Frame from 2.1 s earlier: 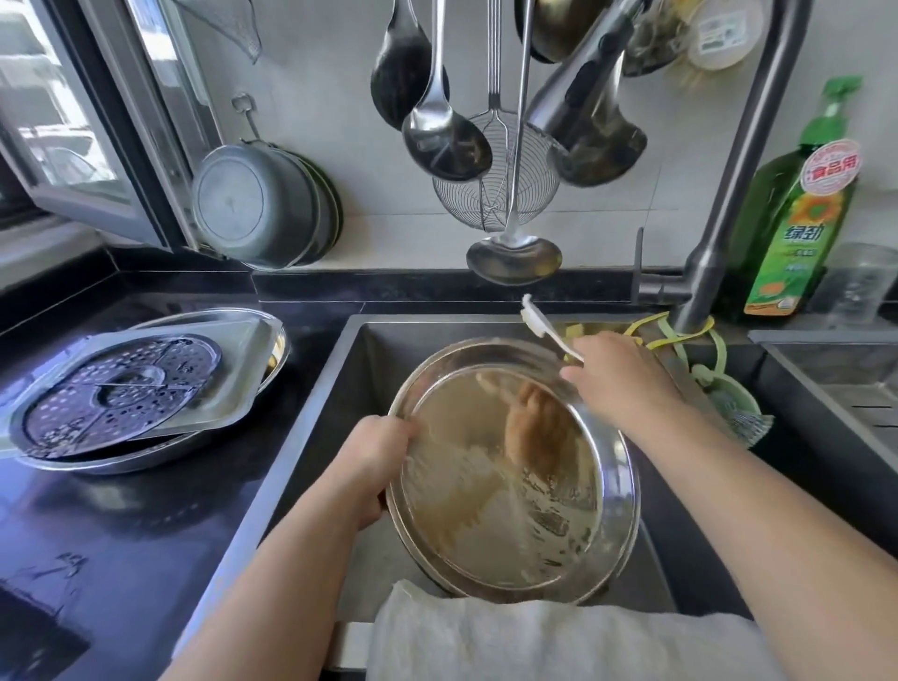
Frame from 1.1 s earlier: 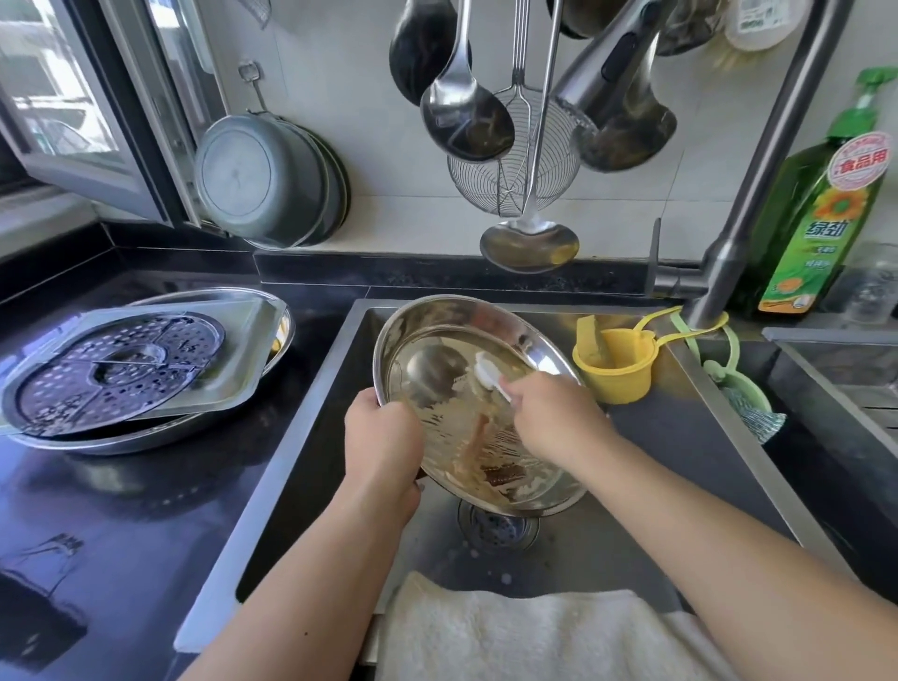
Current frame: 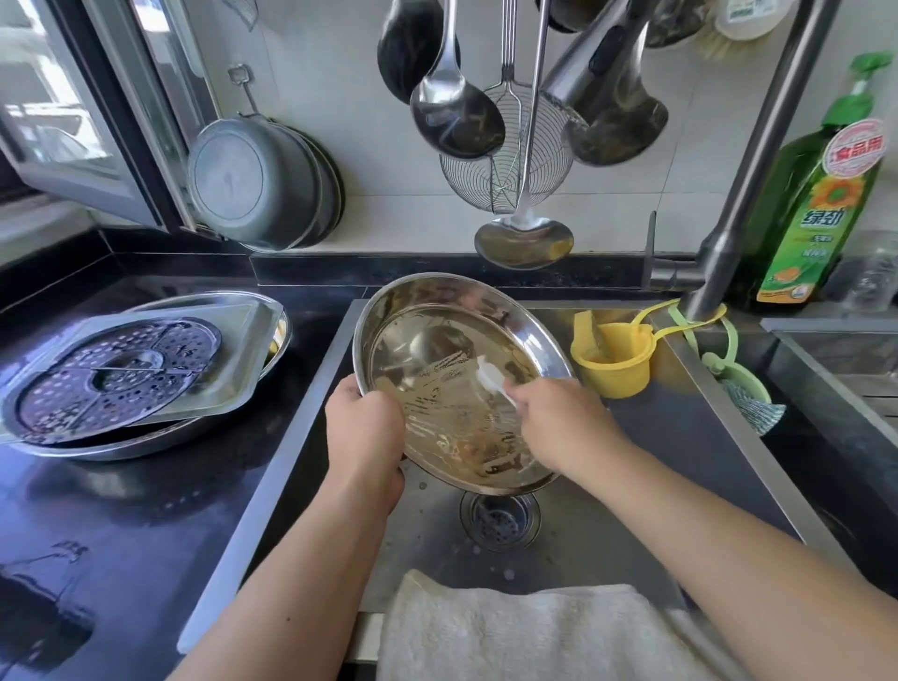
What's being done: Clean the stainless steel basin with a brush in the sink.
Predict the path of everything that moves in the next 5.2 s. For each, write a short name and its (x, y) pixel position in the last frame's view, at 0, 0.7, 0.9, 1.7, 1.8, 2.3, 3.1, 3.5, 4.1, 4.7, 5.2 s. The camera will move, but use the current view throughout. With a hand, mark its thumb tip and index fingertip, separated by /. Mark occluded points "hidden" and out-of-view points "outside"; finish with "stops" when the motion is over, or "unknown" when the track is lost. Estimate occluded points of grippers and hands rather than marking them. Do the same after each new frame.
round stainless steel basin: (463, 385) (503, 391) (506, 401) (512, 418) (521, 422) (509, 413) (514, 430) (510, 427) (518, 428) (506, 416) (503, 405)
white dish brush: (507, 392) (438, 397) (438, 421) (453, 390) (466, 374) (444, 401) (487, 357) (518, 353) (495, 352) (519, 356) (447, 385)
left hand: (391, 425)/(395, 394) (411, 438)/(426, 405) (409, 436)/(434, 402) (425, 425)/(454, 346) (432, 428)/(464, 352) (428, 420)/(458, 335) (437, 408)/(469, 330) (438, 410)/(469, 324) (435, 419)/(472, 326) (423, 418)/(454, 320) (409, 426)/(433, 332)
right hand: (534, 402)/(501, 372) (468, 402)/(423, 375) (458, 420)/(414, 398) (467, 392)/(434, 379) (480, 376)/(447, 354) (454, 407)/(422, 391) (498, 364)/(479, 352) (532, 359)/(507, 344) (512, 361)/(495, 336) (531, 362)/(511, 342) (459, 396)/(433, 369)

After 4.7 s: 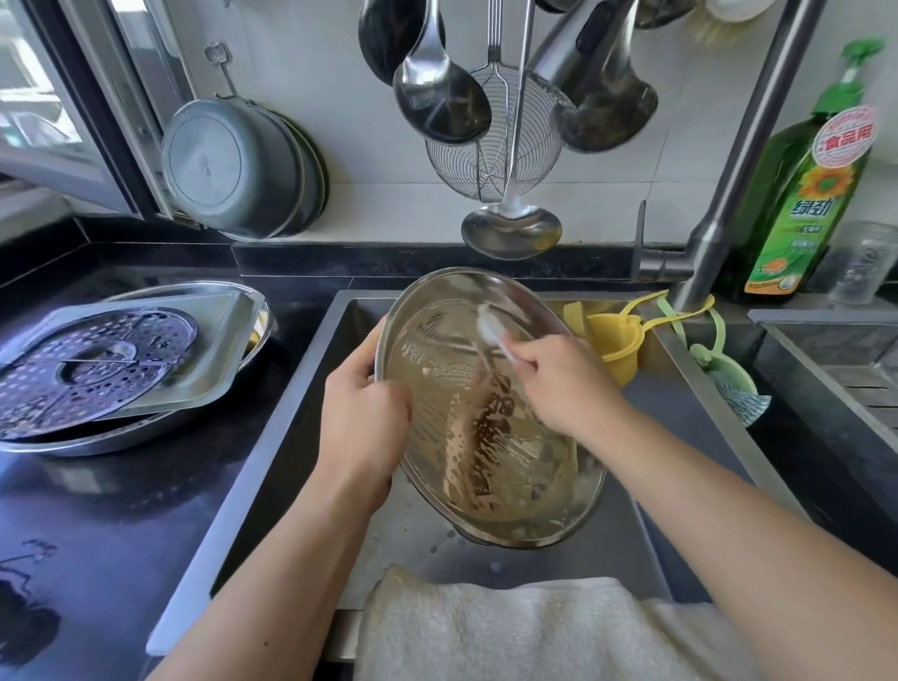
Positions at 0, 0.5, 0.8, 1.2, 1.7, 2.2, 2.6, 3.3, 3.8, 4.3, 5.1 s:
round stainless steel basin: (490, 407) (487, 396) (482, 389) (464, 389) (451, 387) (412, 366) (421, 368) (409, 360) (423, 365) (422, 361) (445, 369)
white dish brush: (505, 347) (431, 377) (439, 372) (466, 365) (478, 385) (457, 397) (494, 371) (508, 390) (486, 391) (517, 368) (520, 363)
left hand: (406, 410)/(437, 309) (391, 418)/(416, 322) (388, 413)/(414, 317) (376, 414)/(400, 317) (367, 409)/(381, 317) (335, 413)/(343, 348) (348, 410)/(350, 342) (338, 401)/(334, 323) (353, 403)/(353, 309) (354, 406)/(354, 322) (375, 411)/(376, 308)
right hand: (518, 354)/(498, 334) (443, 388)/(417, 361) (450, 386)/(428, 363) (485, 369)/(460, 349) (491, 387)/(465, 375) (467, 396)/(442, 390) (516, 379)/(484, 355) (528, 398)/(510, 380) (510, 408)/(486, 389) (536, 382)/(519, 371) (534, 378)/(516, 361)

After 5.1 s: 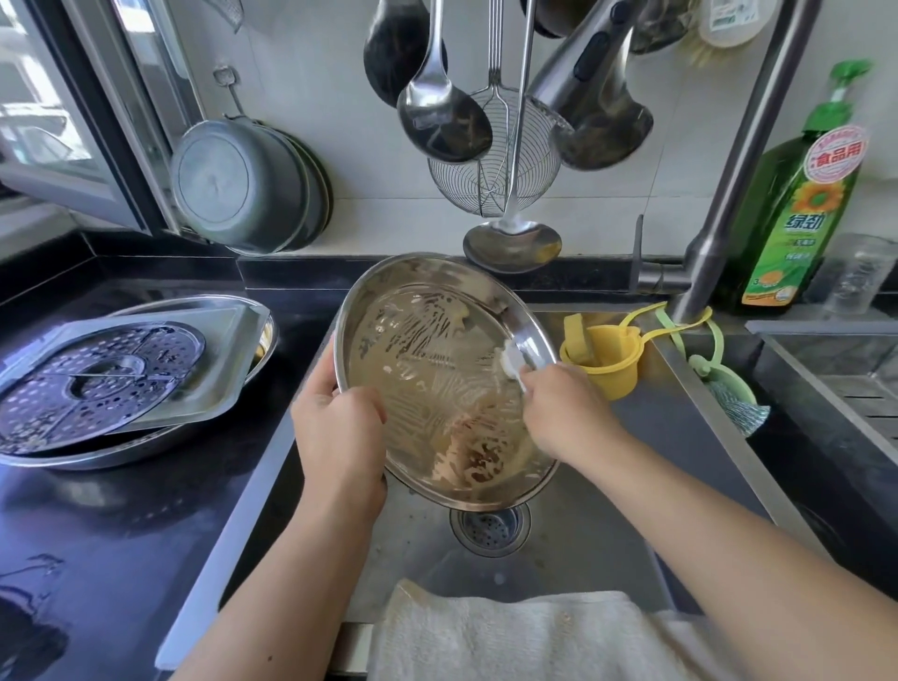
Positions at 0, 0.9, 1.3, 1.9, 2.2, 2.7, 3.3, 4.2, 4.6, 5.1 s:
round stainless steel basin: (449, 382) (463, 388) (479, 391) (465, 393) (486, 406) (460, 398) (427, 389) (414, 382) (430, 394) (463, 405)
white dish brush: (522, 375) (481, 359) (506, 338) (536, 359) (526, 335) (539, 372) (491, 491) (479, 484) (470, 499) (553, 467)
left hand: (380, 424)/(382, 323) (387, 426)/(390, 326) (397, 428)/(402, 323) (392, 421)/(400, 318) (402, 432)/(420, 335) (385, 425)/(399, 325) (355, 409)/(362, 317) (343, 417)/(347, 368) (359, 414)/(362, 345) (369, 414)/(368, 385)
right hand: (536, 389)/(518, 373) (498, 376)/(482, 353) (521, 357)/(505, 328) (556, 379)/(537, 367) (549, 352)/(528, 327) (572, 383)/(543, 372) (531, 481)/(500, 489) (506, 482)/(476, 478) (500, 495)/(467, 490) (585, 459)/(533, 451)

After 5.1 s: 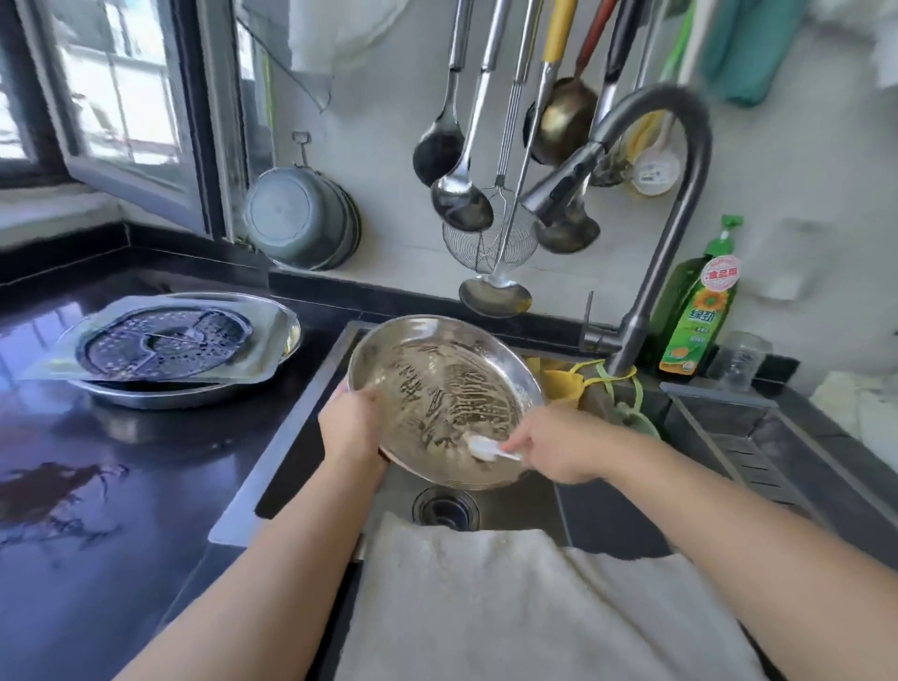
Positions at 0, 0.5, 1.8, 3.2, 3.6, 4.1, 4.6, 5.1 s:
round stainless steel basin: (446, 402) (444, 400) (425, 373) (433, 399) (447, 413) (453, 425) (457, 425) (443, 416)
white dish brush: (505, 454) (443, 464) (429, 480) (488, 473) (508, 446) (512, 460) (522, 415) (510, 475)
left hand: (377, 397)/(379, 376) (367, 386)/(371, 379) (358, 366)/(364, 342) (381, 375)/(393, 331) (407, 366)/(419, 337) (422, 368)/(434, 340) (416, 368)/(427, 342) (395, 371)/(409, 337)
right hand: (528, 447)/(492, 442) (482, 455)/(434, 455) (444, 489)/(419, 479) (503, 474)/(509, 484) (524, 446)/(536, 453) (528, 454)/(539, 460) (535, 419)/(545, 434) (517, 479)/(534, 495)

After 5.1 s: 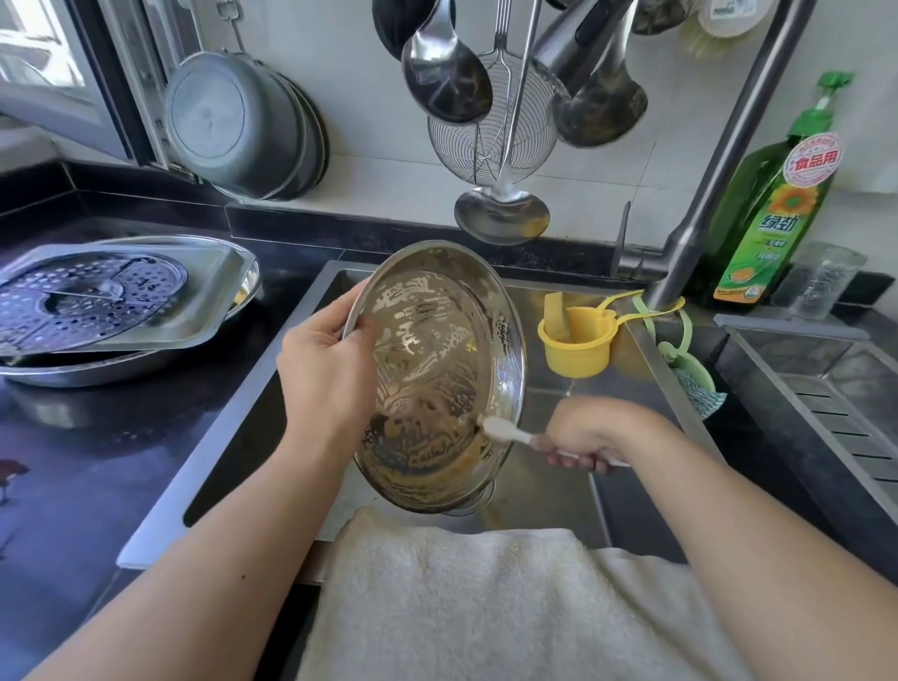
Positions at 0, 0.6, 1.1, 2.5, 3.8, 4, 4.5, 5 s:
round stainless steel basin: (434, 376) (416, 344) (380, 310) (440, 390) (446, 428) (448, 428) (449, 437) (447, 419)
white dish brush: (528, 438) (517, 415) (453, 449) (548, 359) (519, 351) (532, 380) (510, 358) (521, 350)
left hand: (366, 321)/(381, 274) (348, 314)/(348, 261) (301, 316)/(284, 265) (369, 333)/(406, 292) (402, 357)/(433, 321) (402, 359)/(436, 321) (414, 366)/(444, 333) (352, 380)/(393, 366)
right hand: (536, 442)/(557, 462) (527, 421)/(543, 449) (459, 448)/(491, 486) (564, 362)/(571, 392) (549, 354)/(552, 362) (568, 384)/(563, 385) (542, 357)/(539, 359) (536, 355)/(544, 385)

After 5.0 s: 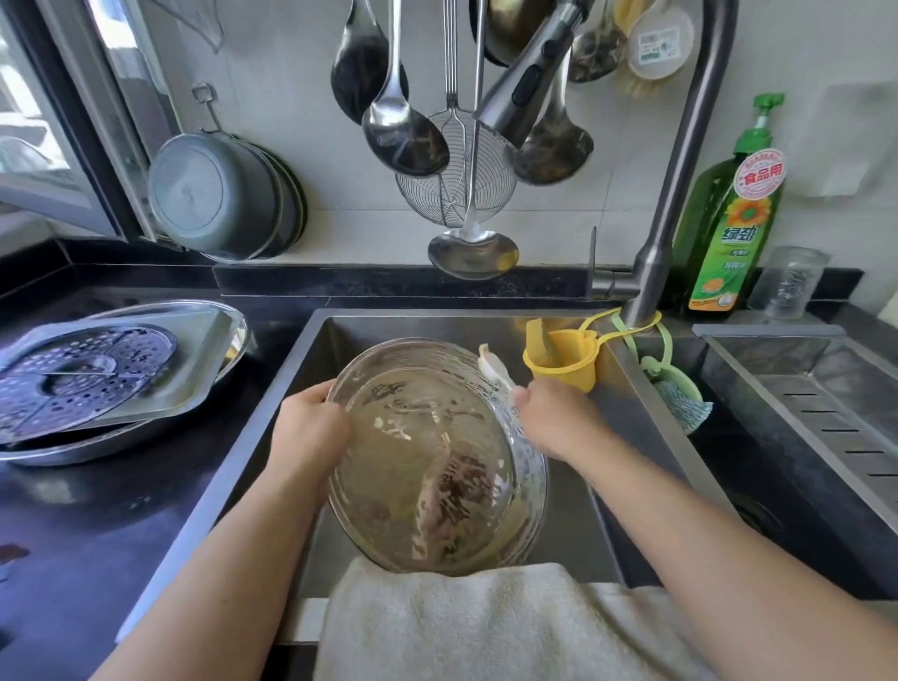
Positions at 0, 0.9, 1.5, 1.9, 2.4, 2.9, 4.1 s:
round stainless steel basin: (436, 458) (470, 464) (467, 468) (464, 473) (478, 476) (461, 492) (380, 334)
white dish brush: (505, 381) (468, 361) (444, 376) (414, 405) (459, 368) (417, 422) (419, 456)
left hand: (340, 430)/(379, 411) (390, 423)/(433, 371) (401, 424)/(447, 390) (398, 431)/(441, 410) (399, 458)/(449, 383) (404, 441)/(426, 415) (311, 368)/(335, 367)
right hand: (520, 384)/(531, 413) (480, 376)/(479, 403) (453, 391)/(462, 422) (426, 420)/(445, 452) (470, 391)/(473, 415) (423, 435)/(440, 469) (433, 460)/(446, 489)

